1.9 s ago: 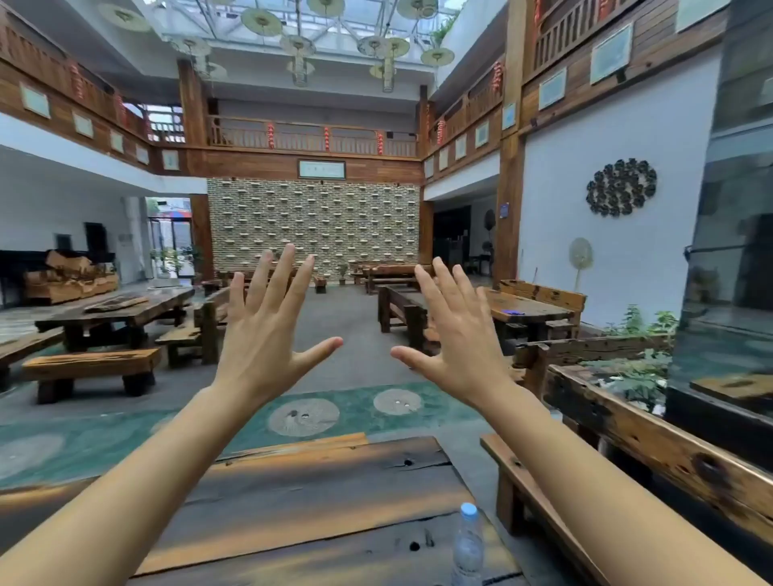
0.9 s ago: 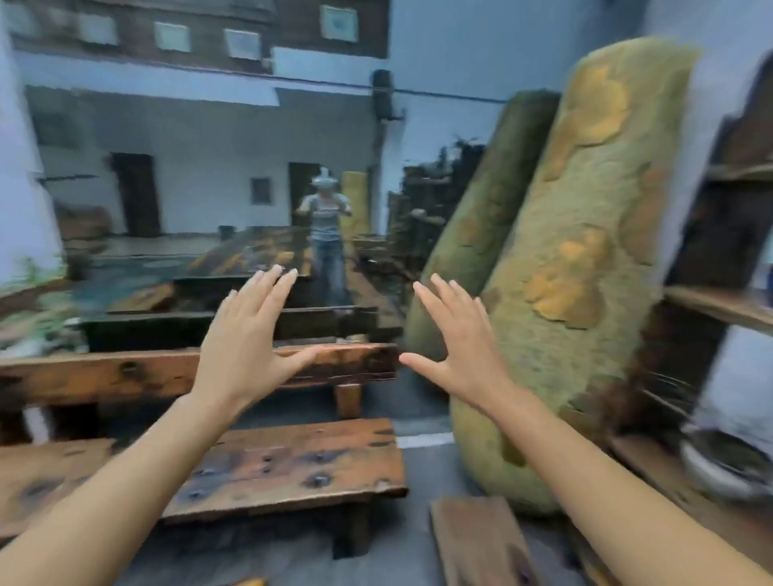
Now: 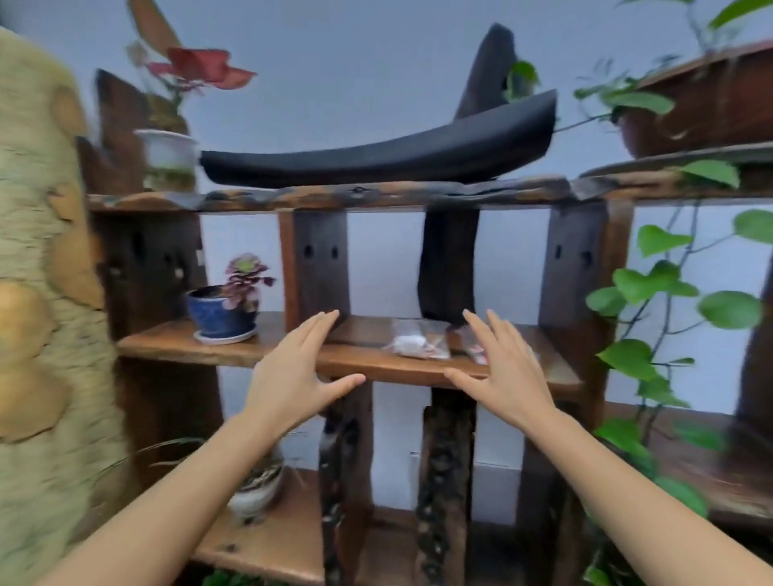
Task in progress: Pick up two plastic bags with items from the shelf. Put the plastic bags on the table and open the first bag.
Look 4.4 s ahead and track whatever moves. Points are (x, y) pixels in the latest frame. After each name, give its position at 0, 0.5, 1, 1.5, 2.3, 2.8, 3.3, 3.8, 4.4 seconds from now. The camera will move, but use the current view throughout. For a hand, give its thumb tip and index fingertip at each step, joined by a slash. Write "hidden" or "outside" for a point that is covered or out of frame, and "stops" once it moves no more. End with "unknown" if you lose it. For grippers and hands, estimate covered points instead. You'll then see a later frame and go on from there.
clear zip bag for white packets: (418, 338) (418, 338) (430, 334) (338, 371) hidden hidden hidden hidden hidden
clear zip bag for red packets: (473, 343) (473, 343) (483, 341) (406, 381) hidden hidden hidden hidden hidden
bunch of white and brown packets: (417, 346) (417, 346) (431, 342) (340, 389) hidden hidden hidden hidden hidden
bunch of red packets: (476, 350) (476, 350) (481, 347) (406, 393) hidden hidden hidden hidden hidden
left hand: (367, 375)/(338, 306) (421, 318)/(394, 335) (430, 341)/(413, 343) (338, 414)/(344, 383) unknown
right hand: (447, 368)/(467, 310) (506, 330)/(549, 335) (481, 346)/(497, 341) (402, 389)/(420, 366) unknown

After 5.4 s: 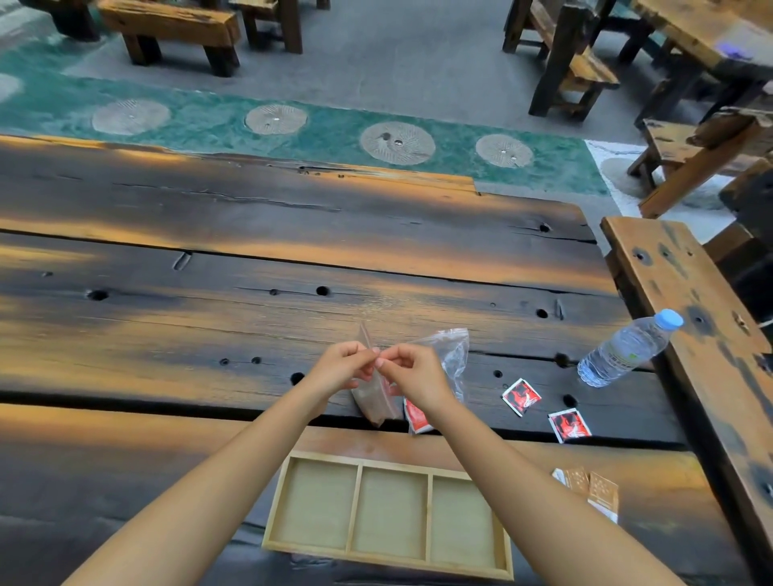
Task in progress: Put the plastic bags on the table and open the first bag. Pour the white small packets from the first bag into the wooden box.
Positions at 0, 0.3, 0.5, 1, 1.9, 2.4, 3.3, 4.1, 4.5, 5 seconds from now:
clear zip bag for white packets: (374, 384) (375, 388) (373, 390) (374, 380) (477, 422) (466, 506) (429, 539) (409, 528) (413, 522) (417, 529)
bunch of white and brown packets: (376, 402) (378, 404) (376, 406) (371, 399) (466, 455) (497, 518) (431, 525) (392, 514) (379, 523) (385, 527)
left hand: (380, 346)/(376, 362) (375, 355)/(373, 368) (369, 357)/(369, 369) (360, 364)/(352, 375) (453, 368)/(478, 377) (384, 479)/(426, 454) (430, 513)/(461, 524) (394, 506)/(437, 498) (427, 536)/(436, 527) (417, 524)/(437, 518)
right hand: (376, 361)/(373, 364) (372, 366)/(375, 370) (368, 368)/(373, 373) (395, 358)/(396, 361) (472, 429)/(429, 427) (519, 503)/(509, 490) (461, 531)/(471, 514) (421, 509)/(432, 525) (439, 489)/(442, 500) (440, 445)/(443, 457)

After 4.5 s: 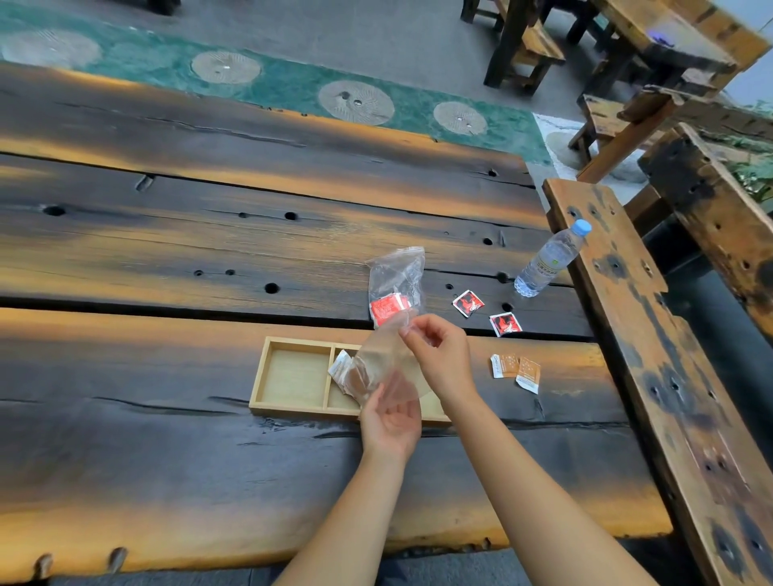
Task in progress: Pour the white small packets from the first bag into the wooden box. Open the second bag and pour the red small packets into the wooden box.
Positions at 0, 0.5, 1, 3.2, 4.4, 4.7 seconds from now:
clear zip bag for white packets: (380, 360) (385, 344) (375, 275) (270, 290) stops
clear zip bag for red packets: (396, 285) (396, 285) (396, 285) hidden (404, 310) (402, 304)
bunch of red packets: (390, 308) (390, 308) (390, 308) hidden (404, 328) (399, 328)
left hand: (391, 381)/(398, 374) (383, 368)/(399, 363) (332, 293)/(341, 283) unknown
right hand: (401, 329)/(403, 336) (402, 290)/(405, 296) (430, 263)/(433, 261) unknown

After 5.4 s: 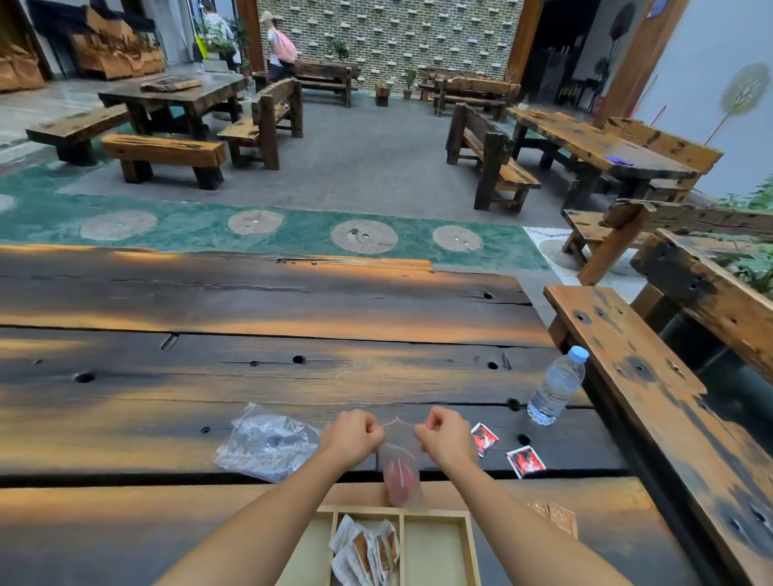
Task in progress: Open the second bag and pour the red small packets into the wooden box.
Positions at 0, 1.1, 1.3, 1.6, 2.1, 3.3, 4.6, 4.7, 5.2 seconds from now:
clear zip bag for red packets: (400, 462) (512, 445) (503, 515) (512, 569) (477, 549) (474, 526) (488, 508) (488, 507) (366, 413)
bunch of red packets: (400, 481) (533, 518) (549, 561) outside (473, 559) (422, 551) stops
left hand: (375, 435)/(371, 448) (463, 392)/(475, 412) (430, 469)/(470, 465) (459, 571)/(501, 581) (488, 562)/(510, 556) (456, 541)/(474, 539) (473, 550)/(484, 561) (474, 552)/(482, 560) (344, 431)/(341, 426)
right hand: (420, 432)/(427, 437) (550, 490)/(531, 488) (557, 535)/(544, 534) (571, 579)/(589, 576) (543, 540)/(542, 505) (496, 485)/(482, 472) (493, 456)/(486, 448) (493, 453)/(487, 447) (437, 532)/(423, 508)

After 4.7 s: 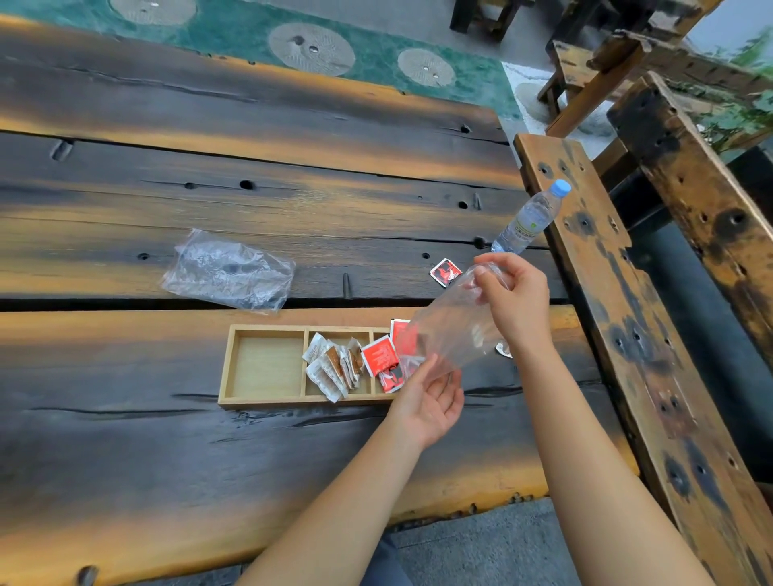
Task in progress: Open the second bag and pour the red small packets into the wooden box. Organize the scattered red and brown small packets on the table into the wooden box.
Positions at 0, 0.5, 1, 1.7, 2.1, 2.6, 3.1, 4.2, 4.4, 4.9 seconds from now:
clear zip bag for red packets: (454, 324) (335, 239) (254, 250) (254, 271) (246, 271) stops
single red packet: (446, 273) (446, 273) (446, 273) (446, 273) (446, 273) (453, 274) (443, 276) (391, 343) stops
single red packet: (484, 291) (484, 291) (484, 291) (484, 291) (484, 291) (486, 290) (483, 295) (413, 368) stops
left hand: (445, 355)/(451, 361) (317, 249)/(314, 242) (243, 232)/(243, 229) (225, 249)/(194, 250) (393, 283)/(396, 282) (452, 270)/(462, 256) (443, 270)/(449, 262) (395, 342)/(392, 331) (401, 340)/(398, 324) (455, 306)/(453, 301)
right hand: (479, 269)/(473, 264) (408, 343)/(395, 325) (379, 358)/(373, 343) (402, 356)/(401, 350) (452, 330)/(448, 332) (490, 299)/(503, 290) (485, 295)/(491, 290) (415, 362)/(418, 344) (417, 350)/(423, 339) (513, 334)/(516, 323)

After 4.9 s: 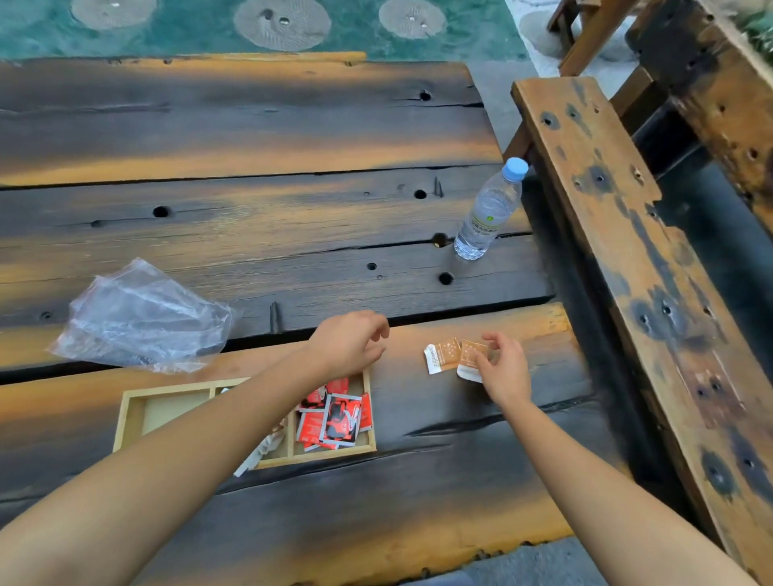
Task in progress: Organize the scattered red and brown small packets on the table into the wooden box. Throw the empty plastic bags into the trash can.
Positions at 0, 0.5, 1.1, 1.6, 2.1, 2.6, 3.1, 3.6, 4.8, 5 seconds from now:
clear zip bag for white packets: (133, 326) (133, 326) (133, 326) (133, 326) (133, 326) (133, 326) (133, 326) (133, 326) (41, 393) outside
clear zip bag for red packets: (149, 317) (149, 317) (149, 317) (149, 317) (149, 317) (149, 317) (149, 317) (164, 318) (30, 384) outside
single brown and white packet: (442, 355) (452, 354) (355, 338) (185, 414) (242, 388) (247, 386) (234, 391) hidden hidden hidden
single brown and white packet: (472, 360) (474, 364) (402, 345) (261, 391) (253, 389) (265, 397) (259, 407) hidden hidden hidden
left hand: (385, 341)/(387, 331) (450, 368)/(447, 339) (356, 343)/(357, 343) (193, 417)/(192, 413) (230, 385)/(243, 378) (234, 379)/(240, 364) (193, 370)/(188, 372) (119, 347)/(121, 364) outside outside
right hand: (476, 355)/(481, 340) (467, 377)/(479, 351) (397, 344)/(397, 340) (258, 396)/(252, 390) (258, 396)/(252, 384) (252, 401)/(267, 390) (255, 373)/(262, 386) (170, 298)/(185, 276) (4, 355)/(5, 359) outside

